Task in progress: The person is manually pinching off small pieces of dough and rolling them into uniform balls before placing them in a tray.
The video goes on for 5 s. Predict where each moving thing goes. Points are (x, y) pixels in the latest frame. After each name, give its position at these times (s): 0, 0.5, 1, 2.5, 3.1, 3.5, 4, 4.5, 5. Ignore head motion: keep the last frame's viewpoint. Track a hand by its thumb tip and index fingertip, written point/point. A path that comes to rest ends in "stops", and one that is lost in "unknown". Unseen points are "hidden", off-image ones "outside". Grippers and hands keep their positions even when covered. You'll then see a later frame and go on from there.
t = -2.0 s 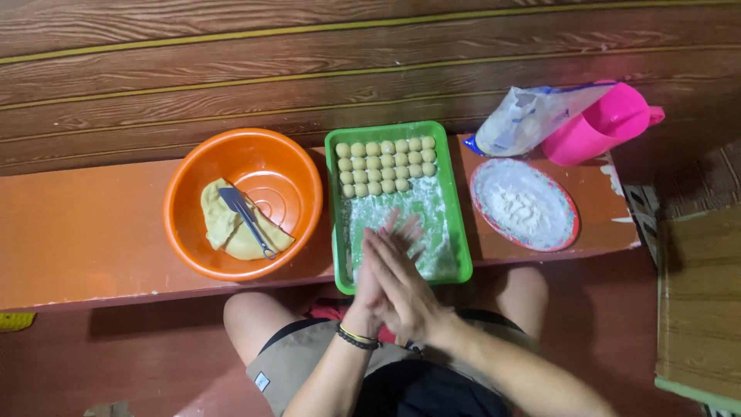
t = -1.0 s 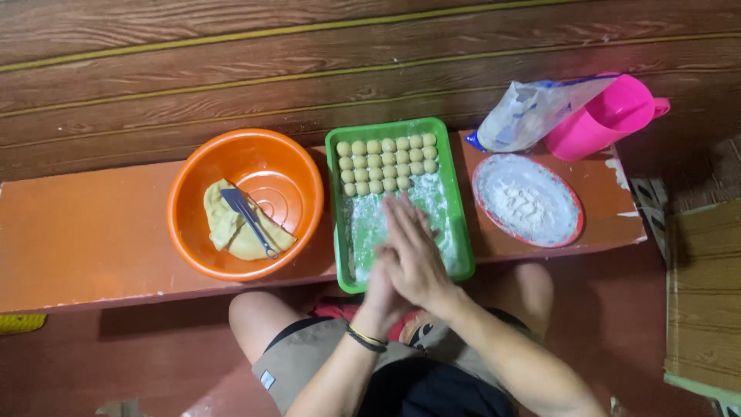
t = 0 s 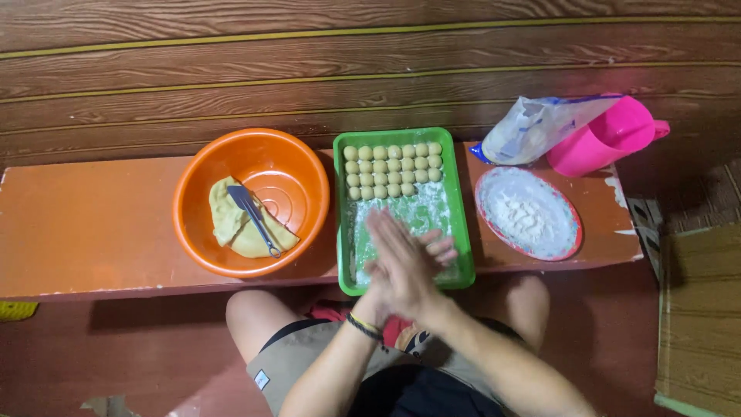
small piece of pale yellow dough: hidden hidden hidden hidden (418, 256) (393, 239) (389, 258) stops
left hand: (365, 240)/(389, 225) (370, 223)/(401, 215) (369, 206)/(396, 193) (361, 222)/(393, 205) (405, 239)/(417, 225) (374, 213)/(404, 194) (361, 210)/(406, 191) (359, 209)/(396, 193) (350, 212)/(393, 187)
right hand: (366, 261)/(366, 217) (379, 243)/(377, 208) (363, 256)/(364, 217) (366, 273)/(363, 233) (414, 220)/(413, 186) (392, 255)/(395, 231) (385, 267)/(385, 240) (386, 271)/(389, 230) (384, 291)/(398, 223)

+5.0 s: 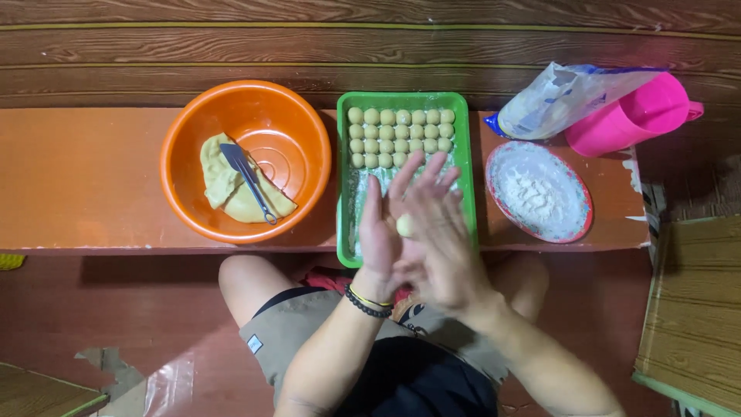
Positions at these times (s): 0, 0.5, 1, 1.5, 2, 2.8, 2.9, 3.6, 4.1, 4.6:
small piece of pale yellow dough: (405, 226) (390, 225) (378, 222) (382, 218) (389, 217) stops
tiny dough scrap: hidden hidden (414, 245) (412, 221) (413, 220) (415, 218) (416, 218) (423, 207) (419, 215) (427, 220)
left hand: (363, 176)/(413, 150) (364, 184)/(402, 176) (387, 222)/(385, 201) (391, 221)/(388, 200) (394, 222)/(391, 202) (394, 224)/(391, 206) stops
right hand: (401, 264)/(420, 192) (421, 237)/(421, 199) (415, 249)/(414, 236) (415, 225)/(410, 217) (415, 221)/(411, 213) (419, 226)/(415, 213) (418, 225)/(416, 215) (422, 215)/(424, 205) (422, 220)/(419, 216) (420, 224)/(421, 217)

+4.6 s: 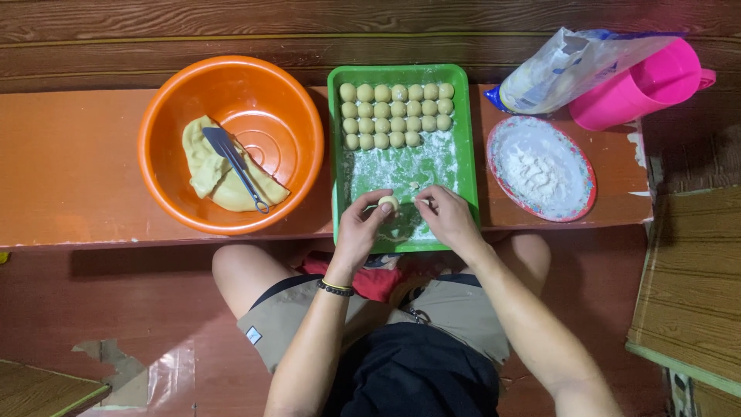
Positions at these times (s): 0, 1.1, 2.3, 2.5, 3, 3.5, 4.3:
small piece of pale yellow dough: (388, 204) (389, 205) (392, 199) (392, 203) (398, 205) (395, 203) (416, 197)
tiny dough scrap: (424, 202) (431, 187) hidden hidden hidden hidden hidden
left hand: (390, 207)/(389, 191) (390, 209)/(388, 191) (390, 207)/(388, 192) (390, 209)/(386, 194) (398, 213)/(393, 196) (397, 210)/(394, 198) (416, 207)/(413, 191)
right hand: (417, 206)/(417, 198) (432, 190)/(426, 181) (398, 207)/(396, 200) (399, 208)/(399, 193) (405, 211)/(403, 198) (404, 209)/(403, 194) (422, 204)/(423, 185)

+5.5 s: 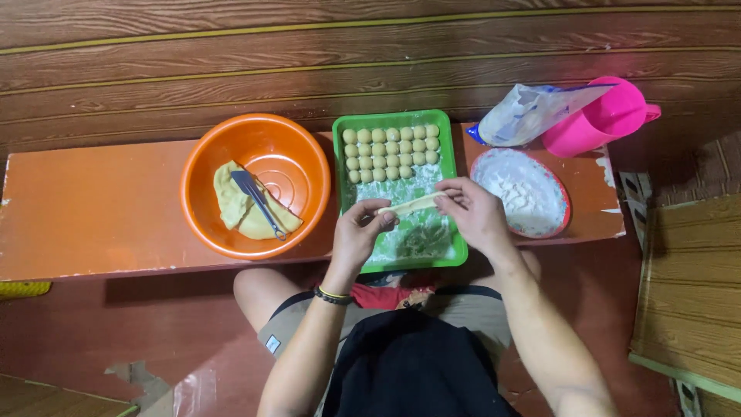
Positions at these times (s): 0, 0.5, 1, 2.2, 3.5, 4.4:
left hand: (394, 217)/(388, 203) (403, 217)/(396, 199) (411, 222)/(404, 205) (387, 217)/(379, 204) (407, 219)/(405, 206) (400, 219)/(396, 204)
right hand: (439, 203)/(438, 187) (419, 212)/(416, 192) (413, 224)/(412, 208) (424, 211)/(430, 199) (422, 218)/(419, 205) (431, 218)/(427, 202)

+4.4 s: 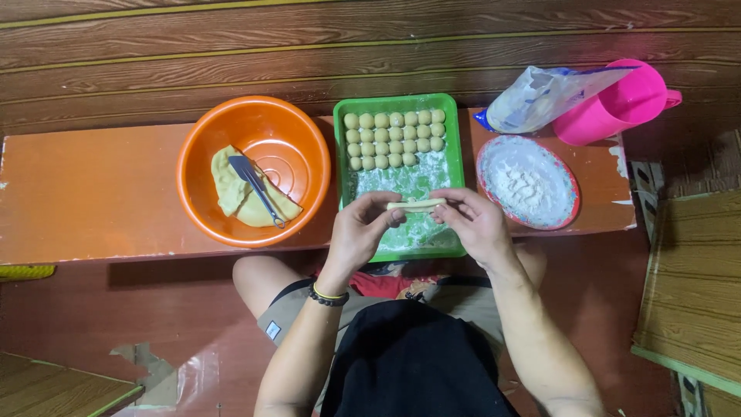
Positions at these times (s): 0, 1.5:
right hand: (436, 210)/(433, 194) (419, 215)/(420, 197)

